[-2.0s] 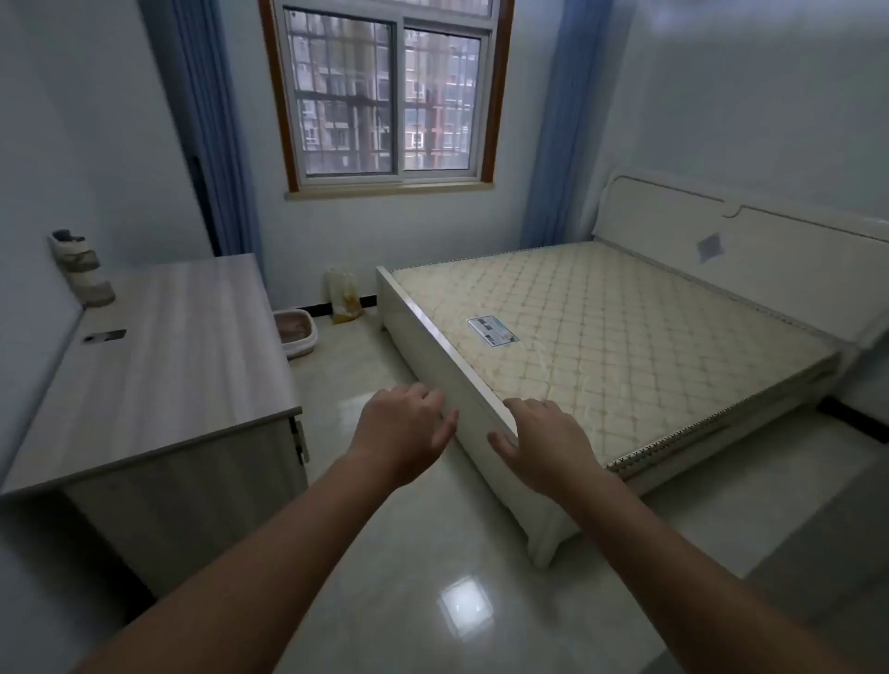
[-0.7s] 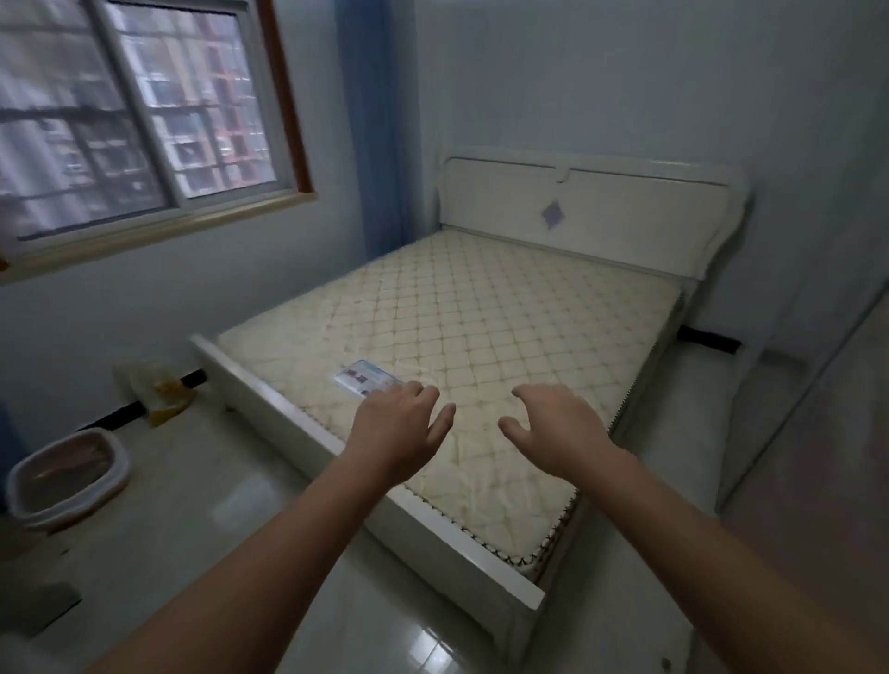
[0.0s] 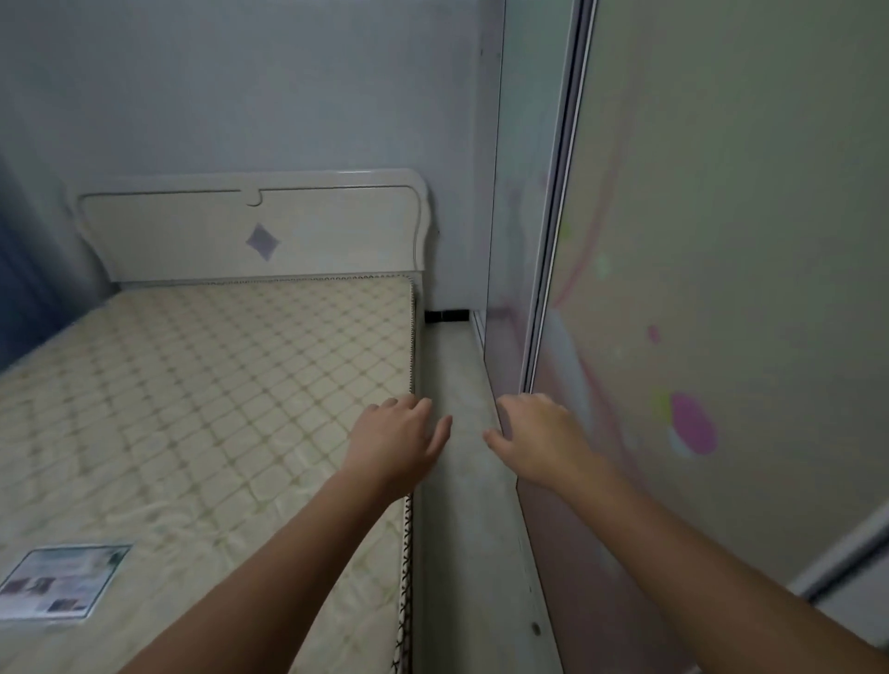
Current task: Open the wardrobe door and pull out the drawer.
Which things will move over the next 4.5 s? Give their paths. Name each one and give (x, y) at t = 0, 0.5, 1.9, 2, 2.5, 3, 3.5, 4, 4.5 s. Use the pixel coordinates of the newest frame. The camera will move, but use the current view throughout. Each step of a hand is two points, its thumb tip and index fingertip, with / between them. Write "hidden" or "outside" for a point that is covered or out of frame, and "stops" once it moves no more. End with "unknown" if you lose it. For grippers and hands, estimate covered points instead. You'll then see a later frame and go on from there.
left hand: (451, 415)/(428, 413) (446, 344)/(429, 350) (440, 238)/(430, 247) (439, 234)/(429, 244) (450, 222)/(443, 229) (462, 218)/(457, 228) (476, 234)/(473, 246) (489, 235)/(489, 248) (498, 250)/(496, 256)
right hand: (485, 425)/(503, 418) (477, 345)/(491, 339) (457, 240)/(465, 241) (456, 239)/(465, 240) (462, 223)/(472, 224) (474, 225)/(483, 225) (486, 238)/(496, 240) (495, 244)/(507, 245) (503, 255)/(515, 256)

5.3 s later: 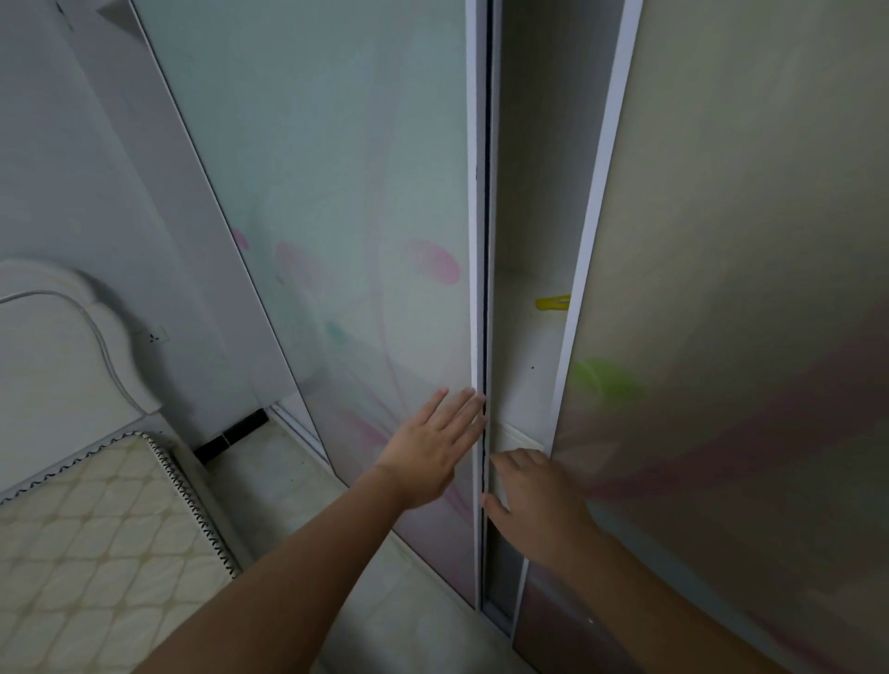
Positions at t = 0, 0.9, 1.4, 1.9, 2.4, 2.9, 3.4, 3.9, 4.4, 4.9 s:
pale green sliding wardrobe door: (354, 250) (332, 258) (313, 241) (300, 231) (280, 225) (268, 219) (269, 222) (260, 215) (243, 208) (238, 203)
left hand: (457, 457)/(484, 405) (431, 440)/(451, 383) (419, 426)/(435, 370) (380, 416)/(406, 365) (365, 400)/(387, 352) (372, 344)/(367, 326) (370, 330)/(359, 342) (361, 326)/(350, 335) (336, 309)/(326, 319) (316, 297)/(309, 307)
right hand: (482, 484)/(488, 454) (550, 539)/(546, 522) (479, 460)/(484, 440) (452, 415)/(466, 376) (458, 417)/(469, 384) (424, 389)/(434, 357) (430, 395)/(436, 361) (435, 400)/(438, 371) (411, 376)/(416, 356) (380, 354)/(383, 338)

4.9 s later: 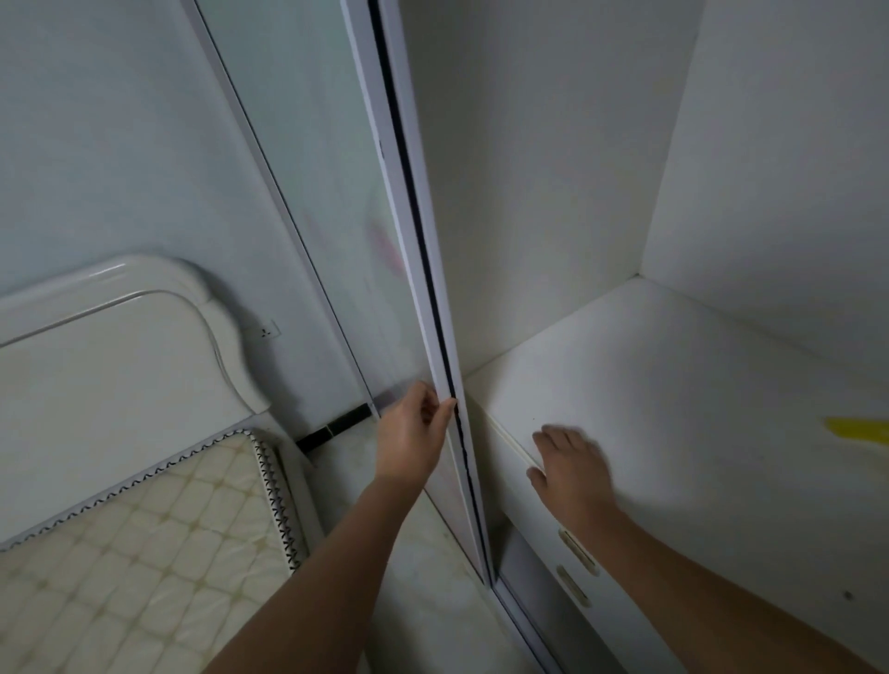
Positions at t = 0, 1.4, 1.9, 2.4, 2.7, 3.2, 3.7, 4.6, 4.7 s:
pale green sliding wardrobe door: (347, 236) (326, 213) (312, 201) (313, 201) (312, 202) (434, 448) stops
left hand: (452, 397)/(438, 412) (418, 365)/(405, 374) (396, 337)/(384, 345) (396, 337)/(383, 346) (394, 337)/(383, 346) (404, 401)/(401, 384) (453, 431)/(456, 412) (642, 465)/(626, 456) (642, 461)/(630, 454)
right hand: (534, 475)/(540, 444) (525, 454)/(529, 420) (501, 437)/(493, 408) (501, 430)/(492, 401) (500, 429)/(492, 398) (483, 436)/(494, 401) (503, 465)/(522, 451) (675, 505)/(702, 489) (673, 502)/(705, 493)

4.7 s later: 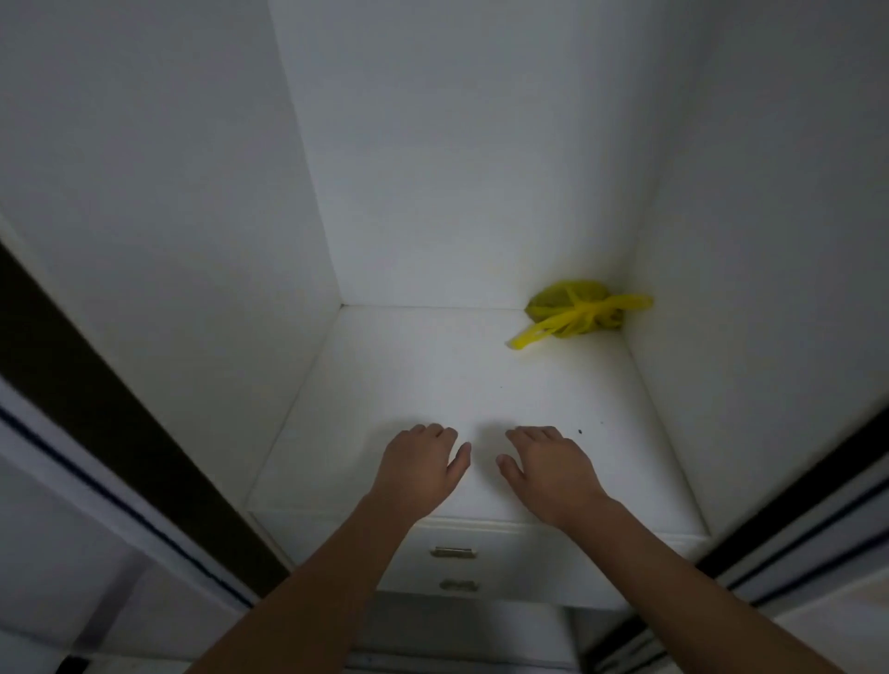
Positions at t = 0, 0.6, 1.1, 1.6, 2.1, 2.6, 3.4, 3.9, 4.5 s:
white drawer with metal handle: (454, 552) (454, 552) (454, 552) (454, 552) (454, 552) (454, 552) (446, 546) (441, 549) (426, 589)
left hand: (466, 440)/(448, 443) (490, 456)/(473, 459) (510, 502)/(486, 507) (493, 564)/(470, 555) (449, 522)/(462, 492) (440, 511)/(452, 487) stops
right hand: (500, 451)/(507, 431) (527, 466)/(545, 455) (548, 524)/(571, 535) (517, 601)/(537, 631) (486, 562)/(508, 573) (468, 545)/(492, 550) (465, 555)/(455, 552) (455, 566)/(446, 560) (451, 653)/(444, 648)

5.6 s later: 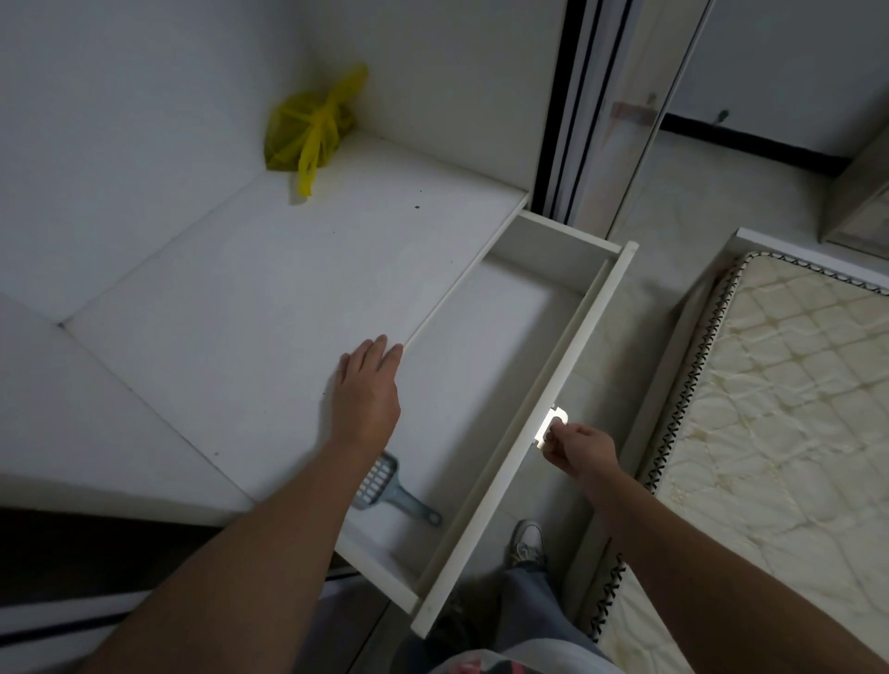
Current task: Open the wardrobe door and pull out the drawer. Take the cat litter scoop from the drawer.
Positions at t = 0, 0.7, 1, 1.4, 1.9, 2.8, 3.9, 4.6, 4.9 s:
white drawer with metal handle: (479, 403) (475, 406) (481, 408) (498, 404) stops
gray-blue cat litter scoop: (389, 489) (389, 489) (389, 489) (389, 489) (389, 489) (389, 489) (382, 474) (379, 449) (390, 443)
left hand: (381, 381)/(391, 349) (378, 388)/(392, 354) (396, 386)/(391, 354) (428, 398)/(410, 384) (386, 439)/(370, 448) (376, 521)/(371, 520) (410, 491)/(388, 487) (388, 478)/(361, 456) (388, 474)/(368, 458)
right hand: (552, 425)/(550, 435) (530, 412)/(548, 411) (541, 418)/(586, 397) (517, 396)/(535, 359) (441, 404)/(441, 369) (395, 482)/(397, 459) (372, 406)/(359, 374) (384, 401)/(364, 377) (364, 389)/(358, 380)

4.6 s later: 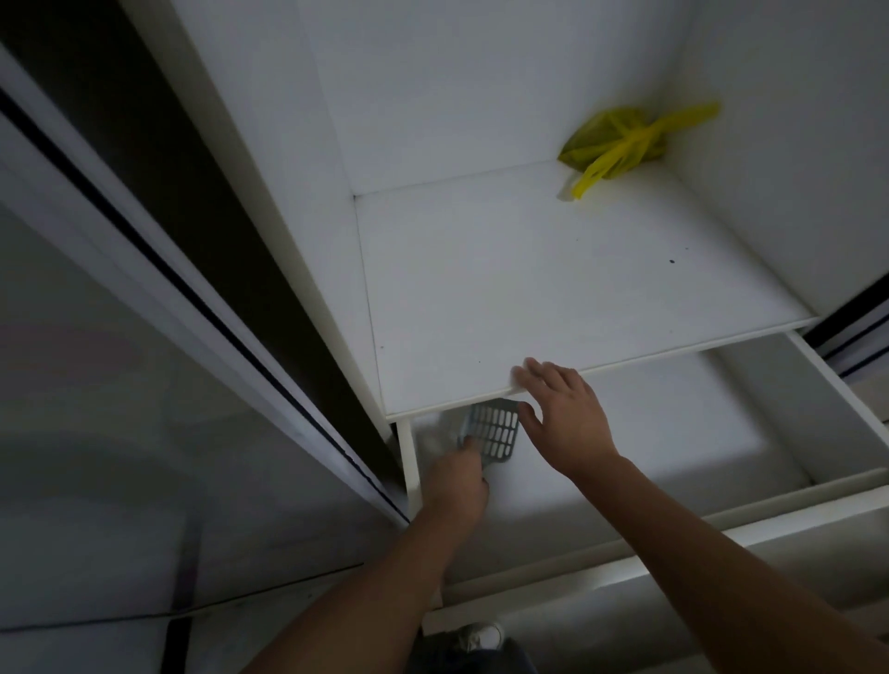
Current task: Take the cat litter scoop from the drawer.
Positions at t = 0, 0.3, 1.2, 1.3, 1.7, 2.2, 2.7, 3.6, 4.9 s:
white drawer with metal handle: (653, 466) (653, 466) (653, 466) (653, 466) (653, 466) (653, 466) (653, 466) (617, 492) (612, 413)
gray-blue cat litter scoop: (486, 438) (501, 441) (598, 378) (608, 364) (614, 360) (585, 330) (581, 325) (570, 331) (570, 331)
left hand: (478, 465)/(470, 431) (482, 463)/(476, 437) (560, 395)/(551, 391) (568, 382)/(558, 378) (576, 371)/(563, 365) (551, 341)/(538, 339) (558, 377)/(564, 355) (557, 370)/(576, 356) (554, 388)/(548, 369)
right hand: (522, 404)/(519, 373) (516, 382)/(514, 372) (662, 366)/(675, 334) (675, 373)/(691, 339) (671, 422)/(696, 391) (631, 412)/(657, 390) (602, 402)/(627, 380) (675, 549)/(725, 521) (609, 426)/(639, 430)

